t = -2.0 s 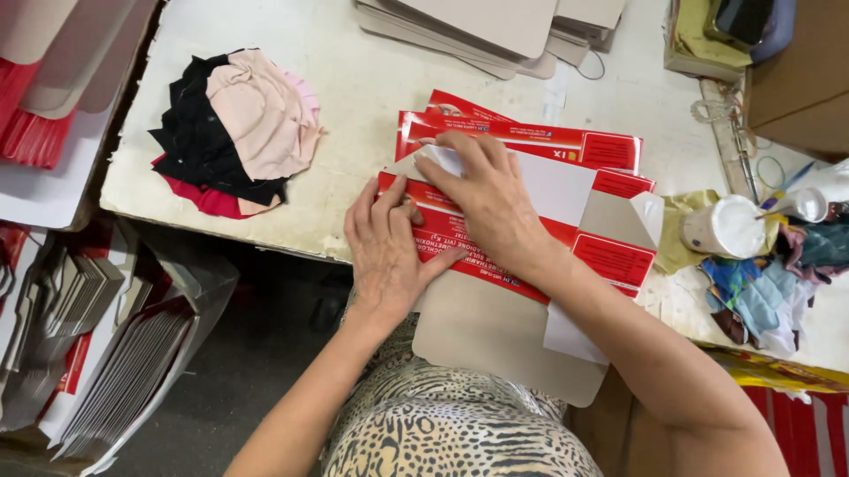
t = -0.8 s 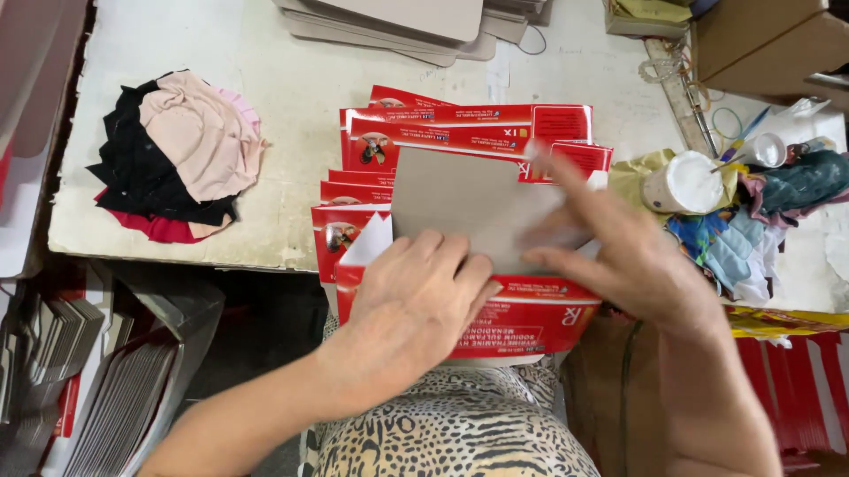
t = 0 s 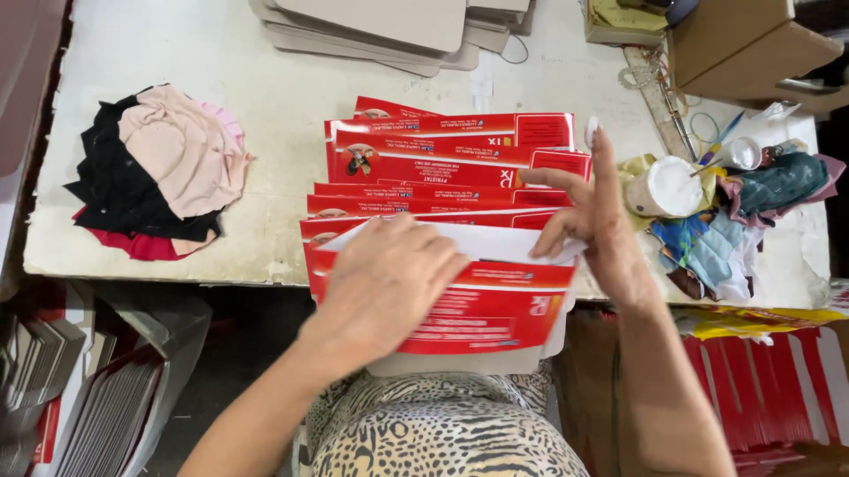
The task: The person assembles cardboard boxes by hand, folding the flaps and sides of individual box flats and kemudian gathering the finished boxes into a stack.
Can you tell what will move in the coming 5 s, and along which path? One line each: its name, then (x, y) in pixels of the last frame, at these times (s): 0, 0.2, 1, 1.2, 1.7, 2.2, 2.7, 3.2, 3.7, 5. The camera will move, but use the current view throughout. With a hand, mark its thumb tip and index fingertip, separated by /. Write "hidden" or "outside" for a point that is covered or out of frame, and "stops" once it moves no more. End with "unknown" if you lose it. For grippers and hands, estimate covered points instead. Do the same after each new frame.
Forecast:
red and white cardboard box flat: (458, 294) (437, 275) (431, 257) (432, 262) (417, 269) (417, 269) (417, 269) (417, 269) (417, 269) hidden
red and white cardboard box flat: (391, 19) (391, 19) (391, 19) (391, 19) outside outside outside outside (444, 216) (435, 244)
left hand: (463, 266)/(445, 263) (403, 227)/(390, 227) (449, 259)/(455, 195) (466, 255)/(441, 165) (460, 257)/(429, 165) (461, 251)/(430, 161) (460, 252)/(429, 165) (457, 252)/(429, 168) (416, 223)/(396, 158) (345, 209)/(303, 164)
right hand: (609, 223)/(599, 131) (516, 198)/(555, 128) (503, 247)/(540, 183) (485, 213)/(515, 131) (419, 72)/outside (434, 61)/outside (436, 71)/outside outside (579, 194)/(670, 118) (501, 217)/(583, 160)

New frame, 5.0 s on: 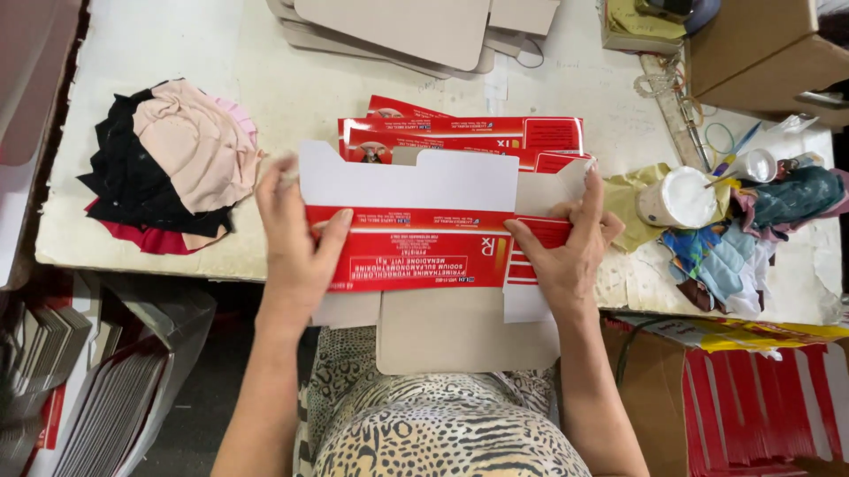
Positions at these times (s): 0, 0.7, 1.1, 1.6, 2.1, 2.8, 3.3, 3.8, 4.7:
red and white cardboard box flat: (444, 252) (467, 250) (457, 246) (459, 254) (468, 254) (464, 256) (443, 266) (466, 277) (465, 303)
left hand: (355, 214)/(313, 167) (431, 271)/(355, 184) (426, 268)/(360, 181) (432, 271)/(363, 187) (438, 269)/(366, 192) (431, 263)/(366, 213) (428, 281)/(388, 230) (471, 190)/(480, 157) (499, 297)/(474, 284)
right hand: (511, 225)/(596, 171) (536, 227)/(644, 166) (692, 209)/(684, 181) (689, 207)/(691, 185) (618, 201)/(615, 189) (419, 190)/(384, 173) (552, 237)/(574, 199) (553, 258)/(672, 199) (518, 259)/(497, 141)

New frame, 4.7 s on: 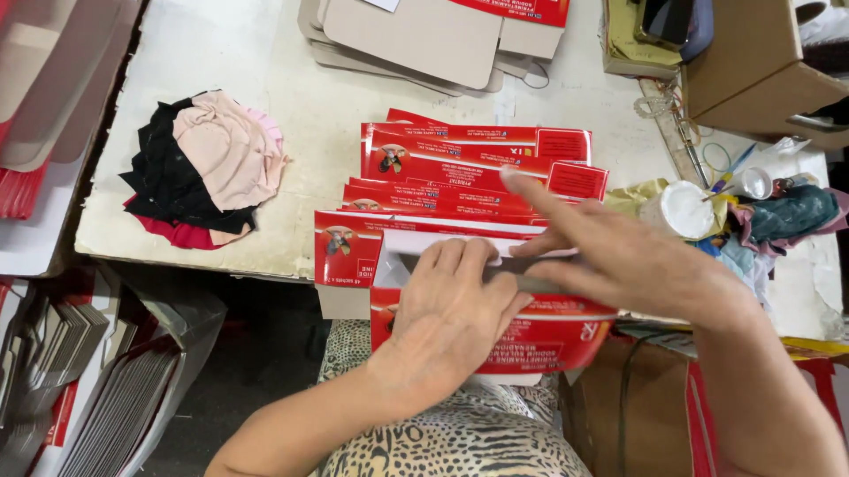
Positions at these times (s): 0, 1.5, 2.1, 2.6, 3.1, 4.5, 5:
red and white cardboard box flat: (491, 307) (444, 269) (444, 269) hidden hidden hidden hidden
red and white cardboard box flat: (438, 29) (453, 48) (519, 232) (546, 279) (461, 271) (492, 253) (486, 258)
left hand: (524, 301)/(499, 289) (479, 257)/(484, 194) (433, 226)/(415, 165) (424, 220)/(414, 171) (321, 219)/(351, 199) (448, 260)/(387, 188) (448, 267)/(406, 193)
right hand: (538, 268)/(521, 161) (503, 131)/(456, 55) (689, 215)/(812, 186) (717, 252)/(760, 190) (578, 252)/(651, 186) (579, 224)/(657, 173) (744, 242)/(724, 220)

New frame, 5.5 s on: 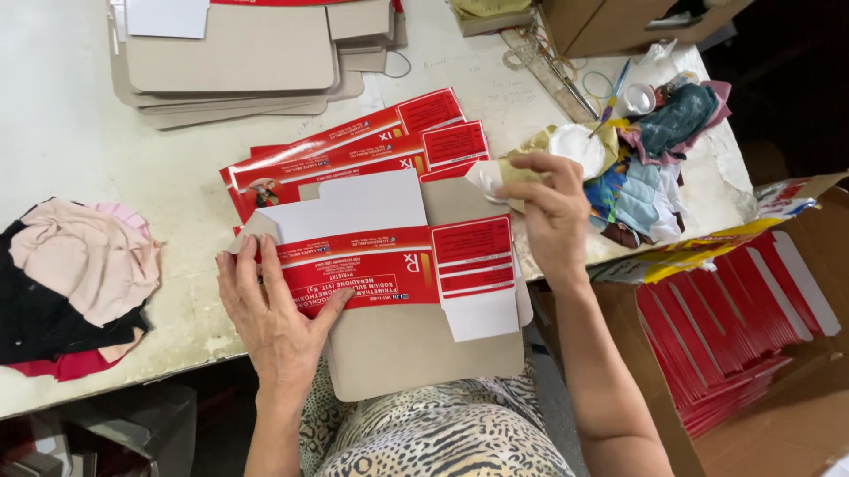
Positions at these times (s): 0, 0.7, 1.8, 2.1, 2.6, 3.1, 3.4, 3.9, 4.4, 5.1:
red and white cardboard box flat: (385, 272) (377, 278) (375, 305) (368, 305) (388, 329) (373, 318) (364, 292) (359, 298) stops
red and white cardboard box flat: (245, 40) (245, 40) (245, 40) (245, 40) (245, 40) (245, 40) (245, 40) (245, 11) (213, 25) (433, 207)
left hand: (353, 295)/(266, 243) (343, 290)/(267, 274) (353, 236)/(359, 193) (372, 334)/(343, 316) (407, 338)/(379, 331) (352, 309)/(349, 303) (342, 261)/(335, 229) (379, 278)/(339, 207) (376, 283)/(336, 211) (273, 246)/(234, 189)
right hand: (522, 195)/(499, 183) (369, 222)/(335, 207) (499, 213)/(600, 170) (432, 305)/(404, 212) (410, 260)/(323, 182) (468, 210)/(504, 137) (421, 195)/(411, 151) (259, 106)/outside (263, 59)/(158, 31) (551, 161)/(633, 75)

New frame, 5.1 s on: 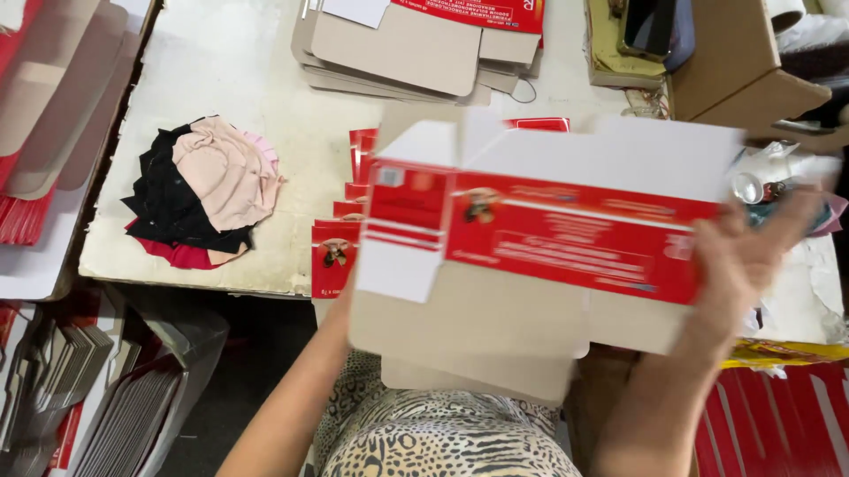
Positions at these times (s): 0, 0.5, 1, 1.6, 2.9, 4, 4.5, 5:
red and white cardboard box flat: (537, 236) (547, 294) (465, 284) (473, 274) (475, 276) (469, 277) (468, 278) (476, 293)
left hand: (413, 220)/(397, 162) (353, 208)/(381, 181) (281, 219)/(362, 221) (438, 292)/(383, 220) (437, 293)/(382, 225) (433, 285)/(379, 245) (432, 285)/(379, 260) (481, 253)/(491, 184)
right hand: (681, 227)/(787, 176) (683, 260)/(759, 197) (551, 248)/(650, 201) (535, 252)/(612, 205) (752, 242)/(726, 213) (569, 227)/(552, 202) (430, 219)/(376, 178) (569, 270)/(670, 229)

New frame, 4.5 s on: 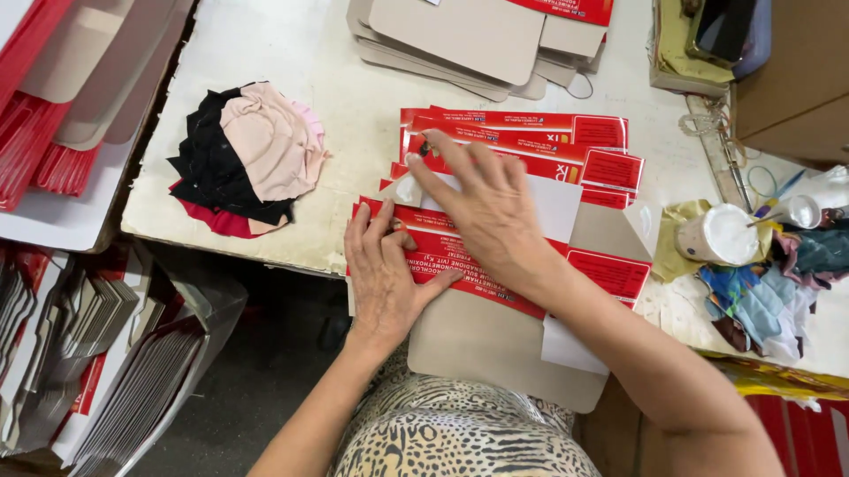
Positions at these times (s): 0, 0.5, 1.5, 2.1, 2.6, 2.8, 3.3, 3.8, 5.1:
red and white cardboard box flat: (501, 269) (513, 286) (521, 306) (470, 292) (487, 276) (485, 282) (475, 299) hidden hidden
stack of folded red boxes: (517, 156) (517, 156) (517, 156) (517, 156) (514, 183) (509, 206) (495, 259) (529, 206) (531, 148)
left hand: (459, 272)/(408, 242) (523, 244)/(547, 172) (563, 331)/(528, 321) (454, 250)/(442, 248) (481, 283)/(478, 169) (479, 285)/(486, 184) (475, 290)/(441, 230) (510, 268)/(523, 148) (526, 222)/(538, 68)
right hand: (466, 205)/(416, 157) (610, 270)/(724, 236) (553, 251)/(522, 169) (557, 225)/(615, 176) (520, 131)/(562, 58) (520, 170)/(548, 100) (538, 309)/(529, 186) (618, 265)/(660, 90) (584, 254)/(668, 49)

